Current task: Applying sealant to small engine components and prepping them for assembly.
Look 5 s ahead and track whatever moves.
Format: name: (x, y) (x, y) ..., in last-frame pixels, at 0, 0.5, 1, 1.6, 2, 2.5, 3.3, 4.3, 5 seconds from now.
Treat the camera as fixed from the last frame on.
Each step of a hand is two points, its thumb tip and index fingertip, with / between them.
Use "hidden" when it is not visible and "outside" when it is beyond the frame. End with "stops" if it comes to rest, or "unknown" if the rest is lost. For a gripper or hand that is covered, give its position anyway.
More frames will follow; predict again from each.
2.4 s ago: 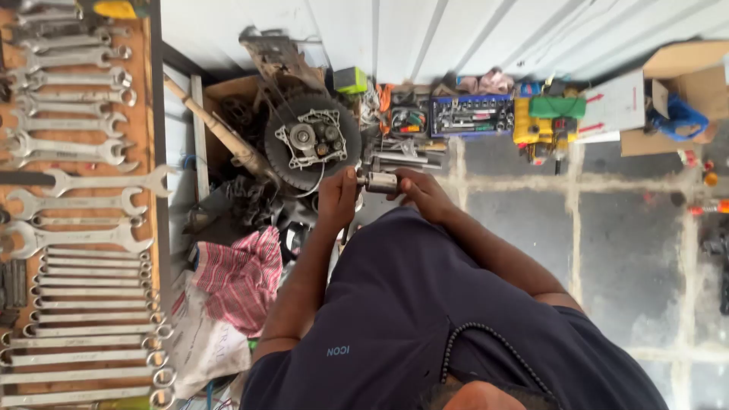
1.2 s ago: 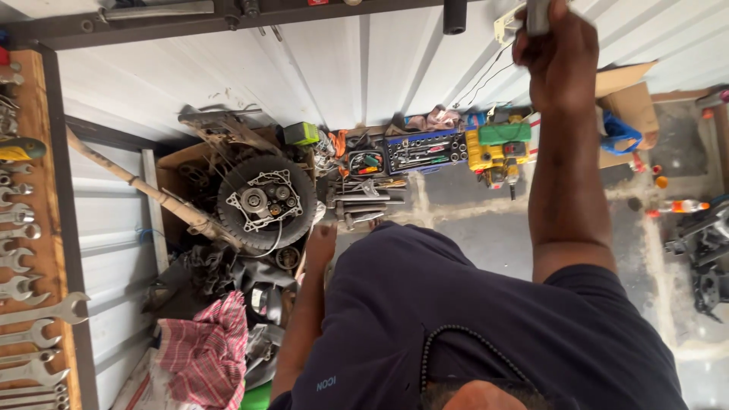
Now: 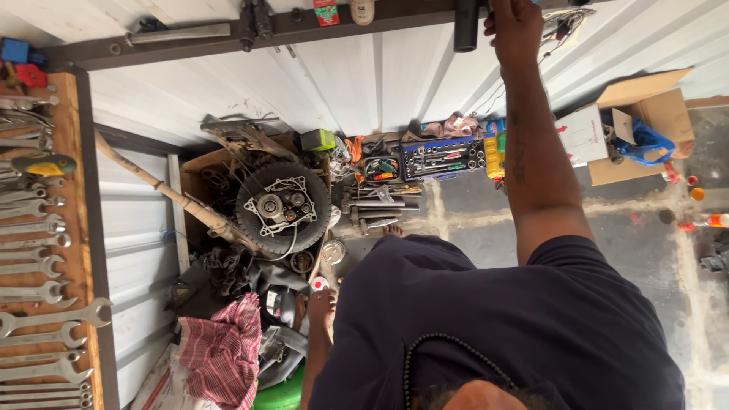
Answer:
black cylindrical puller with T-handle: (466, 23) (466, 23) (483, 5) (444, 154) (349, 291) (312, 407) (282, 361) outside outside
left hand: (328, 280)/(334, 288) (335, 280)/(334, 288) (331, 275)/(336, 280) (339, 230)/(333, 229) (341, 225)/(344, 205) (350, 264)/(341, 243) (318, 297)/(310, 293) (262, 407)/outside outside
right hand: outside/(489, 14) outside/(494, 18) (477, 6)/(469, 18) (479, 142)/(456, 140) (409, 231)/(402, 234) (407, 267)/(402, 237) (358, 266)/(343, 251) (278, 377)/(274, 379) outside

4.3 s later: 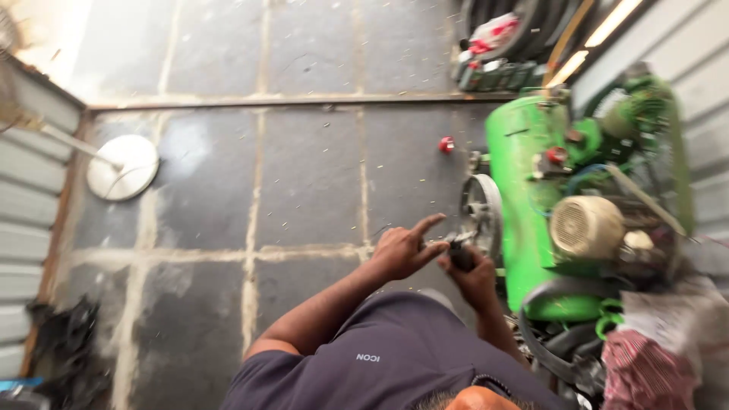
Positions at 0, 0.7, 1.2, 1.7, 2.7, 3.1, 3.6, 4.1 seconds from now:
black cylindrical puller with T-handle: (460, 254) (398, 124) (344, 44) (340, 38) (304, 32) (245, 98) (306, 225) (352, 237)
left hand: (444, 251)/(443, 217) (378, 90)/(366, 62) (320, 30)/(311, 20) (305, 34)/(299, 30) (289, 179)/(299, 183) (277, 169)/(284, 169) (295, 212)/(304, 222) (341, 237)/(355, 242)
right hand: (441, 262)/(448, 257) (392, 134)/(393, 125) (349, 64)/(352, 55) (337, 49)/(344, 45) (303, 39)/(311, 34) (253, 101)/(247, 92) (310, 212)/(302, 223) (352, 265)/(346, 243)

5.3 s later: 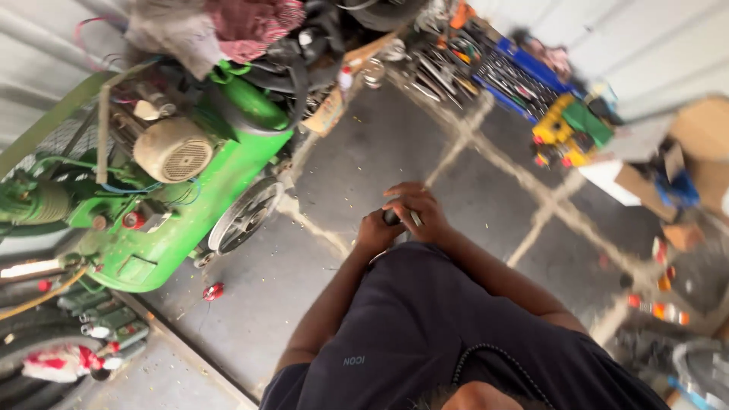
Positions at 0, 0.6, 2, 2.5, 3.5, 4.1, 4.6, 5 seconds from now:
black cylindrical puller with T-handle: (392, 215) (394, 236) (386, 229) (362, 213) (383, 229) (359, 218) (331, 220) (335, 219)
large open-end wrench: hidden hidden (217, 74) (217, 74) (217, 74) (217, 74) (250, 15) (221, 1)
left hand: (404, 224)/(391, 215) (406, 246)/(396, 226) (388, 237)/(382, 219) (376, 223)/(368, 205) (389, 240)/(378, 223) (378, 219)/(370, 216) (351, 218)/(343, 219) (354, 221)/(348, 222)
right hand: (394, 207)/(389, 208) (405, 212)/(386, 216) (381, 198)/(370, 195) (383, 188)/(363, 190) (382, 195)/(370, 188) (379, 135)/(370, 138) outside outside

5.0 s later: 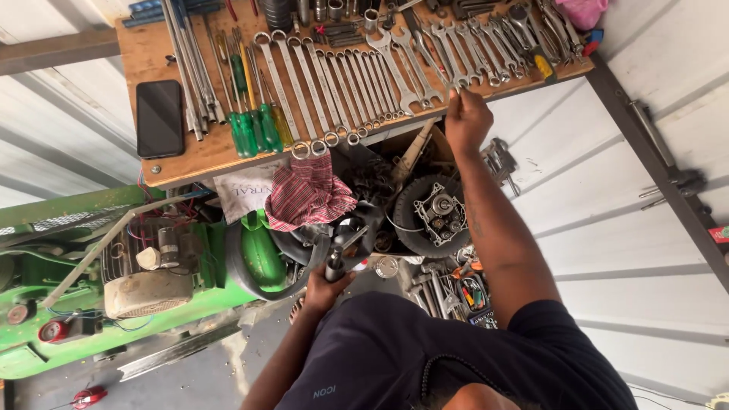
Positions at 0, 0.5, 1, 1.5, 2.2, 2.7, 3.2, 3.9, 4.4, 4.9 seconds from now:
black cylindrical puller with T-handle: (334, 268) (335, 269) (339, 269) (371, 286) (372, 276) (374, 289) (367, 261) (372, 261) (379, 251) (377, 242)
large open-end wrench: (440, 57) (443, 47) (413, 51) (413, 51) hidden hidden hidden hidden hidden hidden
left hand: (354, 275)/(345, 273) (354, 278)/(344, 276) (357, 277)/(348, 276) (375, 297)/(368, 274) (379, 292)/(375, 269) (382, 299)/(382, 275) (381, 274)/(375, 266) (378, 273)/(372, 261) (384, 271)/(377, 261) (392, 264)/(382, 260)
right hand: (454, 89)/(456, 89) (459, 81)/(464, 80) (432, 106)/(436, 108) (390, 236)/(377, 252) (386, 251)/(376, 252) (400, 240)/(377, 245) (426, 224)/(403, 213) (420, 232)/(406, 215) (429, 219)/(407, 208) (461, 248)/(427, 217)

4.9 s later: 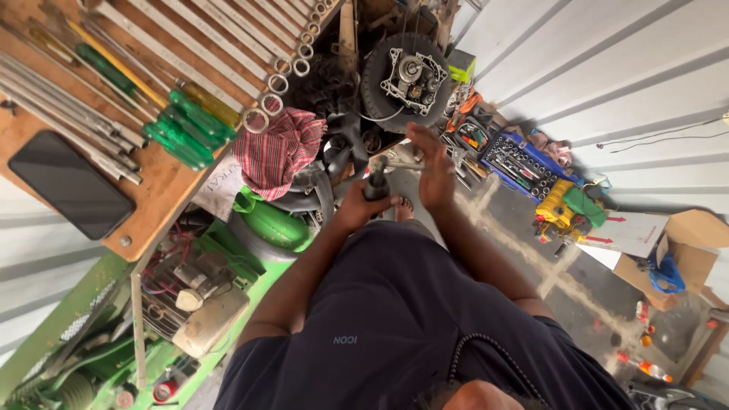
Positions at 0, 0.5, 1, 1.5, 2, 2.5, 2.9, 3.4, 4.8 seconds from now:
black cylindrical puller with T-handle: (376, 186) (373, 190) (391, 202) (391, 203) (376, 184) (379, 197) stops
left hand: (396, 203)/(387, 202) (395, 204)/(386, 200) (398, 214)/(397, 192) (398, 216)/(393, 197) (390, 199)/(373, 184) (382, 204)/(375, 189) (376, 198)/(368, 187) (373, 201)/(366, 189) (378, 205)/(369, 191)
right hand: (451, 162)/(409, 142) (404, 168)/(394, 152) (394, 192)/(391, 169) (421, 161)/(395, 166) (435, 194)/(402, 181) (424, 170)/(412, 163) (436, 165)/(413, 152) (436, 172)/(405, 184) (452, 152)/(402, 171)

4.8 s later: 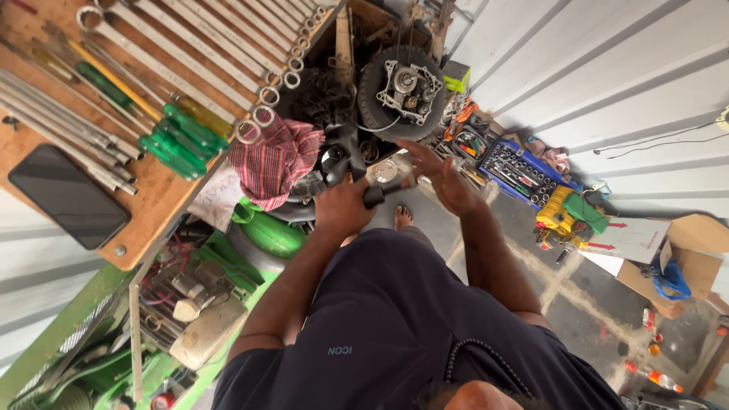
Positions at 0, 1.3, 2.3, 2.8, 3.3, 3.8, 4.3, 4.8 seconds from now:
black cylindrical puller with T-handle: (374, 196) (369, 200) (372, 201) (370, 198) (397, 203) (408, 216) (393, 210) (392, 205)
left hand: (377, 205)/(369, 191) (374, 209)/(369, 191) (380, 212)/(370, 191) (385, 213)/(372, 198) (397, 222)/(396, 201) (416, 234)/(406, 207) (420, 220)/(412, 213) (392, 221)/(394, 204)
right hand: (455, 156)/(403, 172) (434, 157)/(418, 140) (441, 175)/(418, 190) (445, 177)/(406, 150) (446, 161)/(417, 146) (443, 159)/(424, 162) (438, 177)/(411, 165) (417, 174)/(409, 173)

